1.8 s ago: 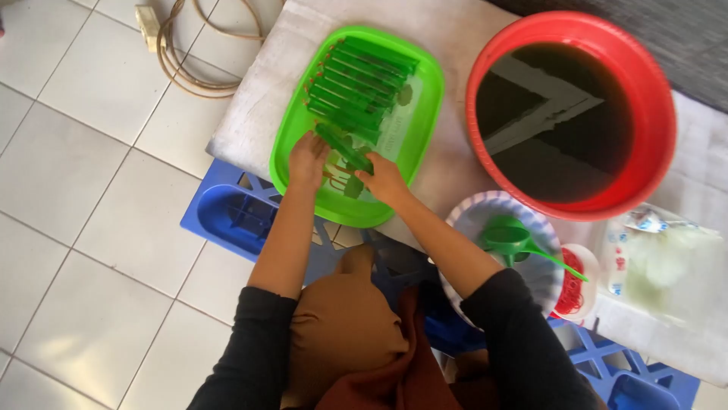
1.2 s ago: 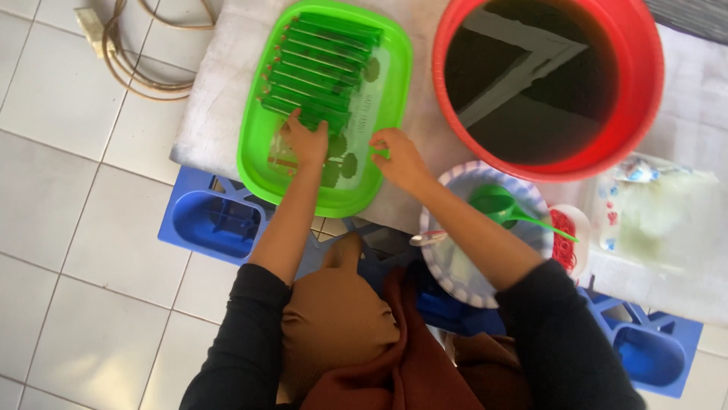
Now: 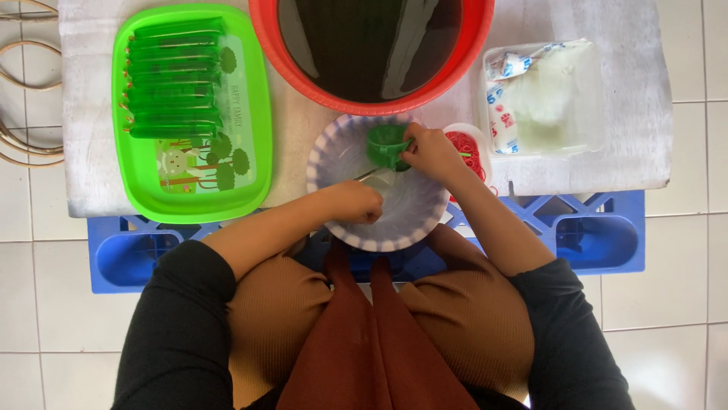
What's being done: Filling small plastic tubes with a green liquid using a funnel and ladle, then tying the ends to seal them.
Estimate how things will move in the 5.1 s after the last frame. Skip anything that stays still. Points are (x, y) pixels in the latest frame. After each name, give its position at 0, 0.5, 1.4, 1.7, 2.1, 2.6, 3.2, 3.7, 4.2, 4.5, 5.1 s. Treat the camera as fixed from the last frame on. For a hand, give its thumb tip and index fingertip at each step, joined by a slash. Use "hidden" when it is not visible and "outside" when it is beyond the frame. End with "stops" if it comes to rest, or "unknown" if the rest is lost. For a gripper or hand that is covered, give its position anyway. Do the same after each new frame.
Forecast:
green funnel: (388, 146) (378, 142) (393, 145) (392, 147) (391, 134) (424, 109) (393, 97) (375, 110) (374, 114) (363, 124) (338, 117)
green plastic ladle: (464, 155) (464, 155) (464, 155) (464, 155) (464, 155) (464, 155) (464, 155) (464, 155) (464, 155) (464, 155) (404, 162)
clear plastic tube bag: (380, 188) (372, 174) (390, 156) (390, 159) (397, 167) (405, 146) (365, 147) (375, 169) (377, 171) (379, 178) (364, 165)
left hand: (362, 219)/(367, 222) (364, 166)/(369, 164) (358, 198)/(368, 166) (372, 237)/(386, 215) (377, 240)/(389, 209) (381, 212)/(378, 208) (364, 136)/(351, 137) (378, 154)/(360, 151) (382, 158)/(360, 152) (375, 150)/(370, 135) (356, 136)/(347, 137)
right hand: (403, 156)/(406, 144) (388, 169)/(392, 144) (405, 168)/(416, 142) (400, 171)/(407, 150) (404, 162)/(414, 138) (417, 138)/(443, 119) (401, 129)/(419, 116) (422, 124)/(429, 125) (403, 134)/(417, 126) (381, 154)/(403, 136) (434, 164)/(425, 157)

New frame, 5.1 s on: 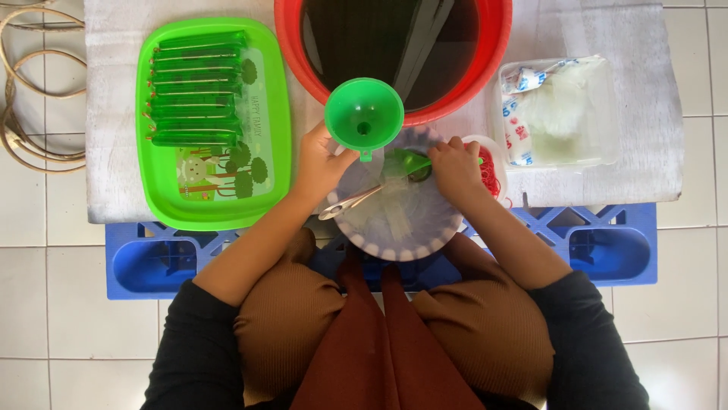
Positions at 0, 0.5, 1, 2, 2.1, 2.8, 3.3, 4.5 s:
green funnel: (364, 115) (358, 108) (346, 82) (370, 80) (372, 79) (371, 84) (360, 70) (366, 82)
green plastic ladle: (414, 165) (456, 145) (432, 42) (428, 45) (429, 38) (418, 33) (438, 66) (413, 29)
clear plastic tube bag: (377, 167) (364, 156) (358, 130) (370, 134) stops
left hand: (369, 140)/(361, 140) (361, 139)/(358, 135) (353, 115)/(354, 103) (373, 112)/(372, 103) (373, 112)/(372, 102) (371, 111)/(372, 101) (364, 104)/(363, 93) (370, 110)/(368, 101)
right hand: (444, 166)/(435, 159) (493, 131)/(481, 139) (473, 52)/(449, 34) (457, 58)/(448, 46) (460, 51)/(451, 38) (462, 28)/(451, 34) (469, 68)/(455, 63) (455, 37)/(448, 27)

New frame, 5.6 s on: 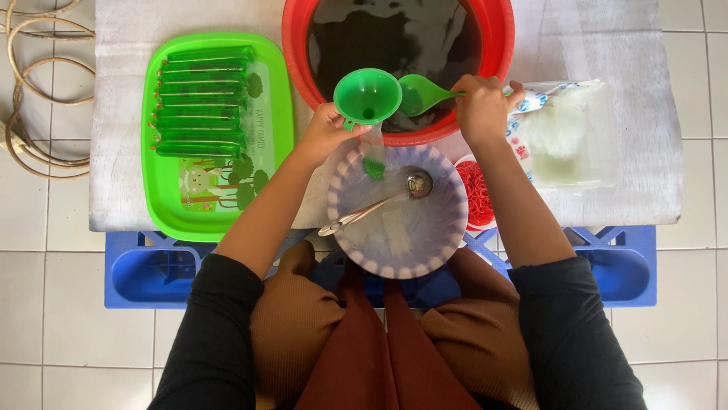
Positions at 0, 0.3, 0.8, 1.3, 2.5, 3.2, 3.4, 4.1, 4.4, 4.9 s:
green plastic ladle: (437, 93) (433, 87) (428, 55) (419, 56) (439, 60) (409, 77) (440, 35) (438, 96) (440, 71) (426, 59)
left hand: (371, 128)/(369, 119) (371, 130)/(370, 118) (372, 130)/(369, 122) (373, 130)/(358, 133) (373, 131)/(362, 131) (374, 130)/(365, 130) (374, 131)/(366, 129) (375, 132)/(372, 119) (373, 131)/(368, 126) (374, 132)/(369, 126)
right hand: (468, 103)/(456, 93) (461, 95)/(453, 87) (466, 73)/(461, 59) (463, 71)/(458, 57) (470, 77)/(469, 68) (459, 79)/(447, 74) (485, 61)/(479, 47) (466, 102)/(458, 98) (473, 88)/(464, 76) (470, 77)/(460, 62)

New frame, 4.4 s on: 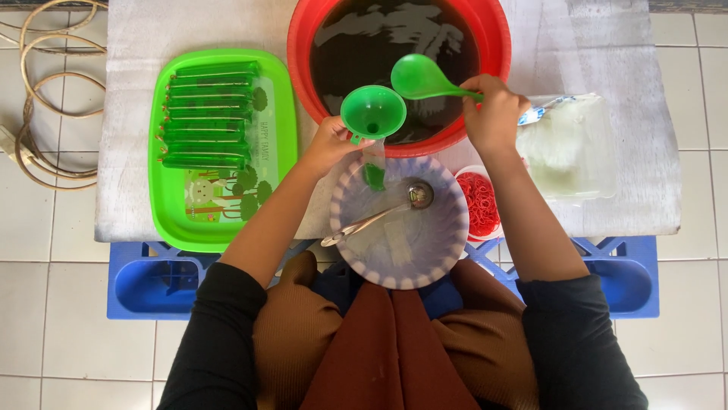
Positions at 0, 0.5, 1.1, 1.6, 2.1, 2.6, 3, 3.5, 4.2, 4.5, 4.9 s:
green plastic ladle: (440, 84) (426, 73) (416, 78) (441, 98) (435, 100) (436, 67) (414, 86) (440, 103) (446, 69) (424, 72) (434, 59)
right hand: (472, 101)/(463, 88) (469, 90)/(459, 76) (463, 82)/(453, 81) (473, 107)/(465, 102) (465, 110)/(459, 104) (479, 85)/(470, 71) (464, 85)/(454, 85) (472, 109)/(463, 105) (485, 89)/(477, 75) (475, 85)/(466, 77) (477, 80)/(470, 72)

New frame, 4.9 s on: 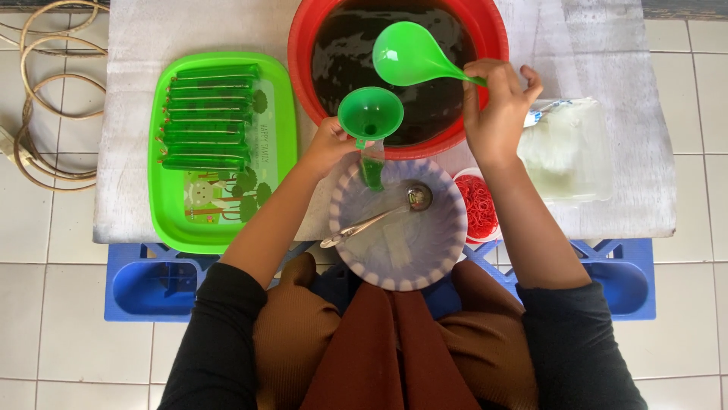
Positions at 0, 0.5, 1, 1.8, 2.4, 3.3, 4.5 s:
green plastic ladle: (432, 63) (431, 113) (434, 82) (434, 65) (429, 113) (416, 78) (437, 89)
right hand: (474, 83)/(467, 75) (460, 117)/(452, 115) (466, 97)/(461, 88) (471, 87)/(466, 77) (454, 122)/(451, 116) (465, 85)/(456, 83) (468, 104)/(462, 92)

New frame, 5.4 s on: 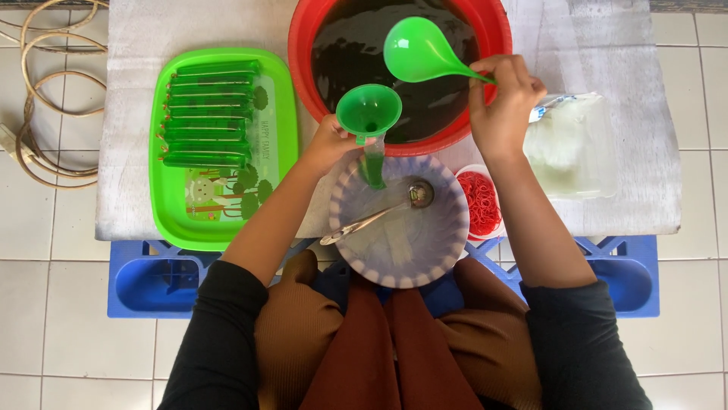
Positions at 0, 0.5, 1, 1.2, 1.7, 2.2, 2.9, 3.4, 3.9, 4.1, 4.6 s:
green plastic ladle: (440, 59) (428, 116) (435, 69) (421, 79) (443, 55) (433, 115) (423, 85) (418, 79) (445, 112) (439, 111) (424, 86)
right hand: (481, 82)/(473, 71) (454, 121)/(448, 117) (473, 85)/(468, 74) (465, 92)/(455, 83) (480, 83)/(476, 71) (463, 120)/(457, 117) (474, 99)/(458, 87) (469, 90)/(456, 83) (480, 115)/(471, 113) (470, 119)/(462, 113) (471, 93)/(458, 88)

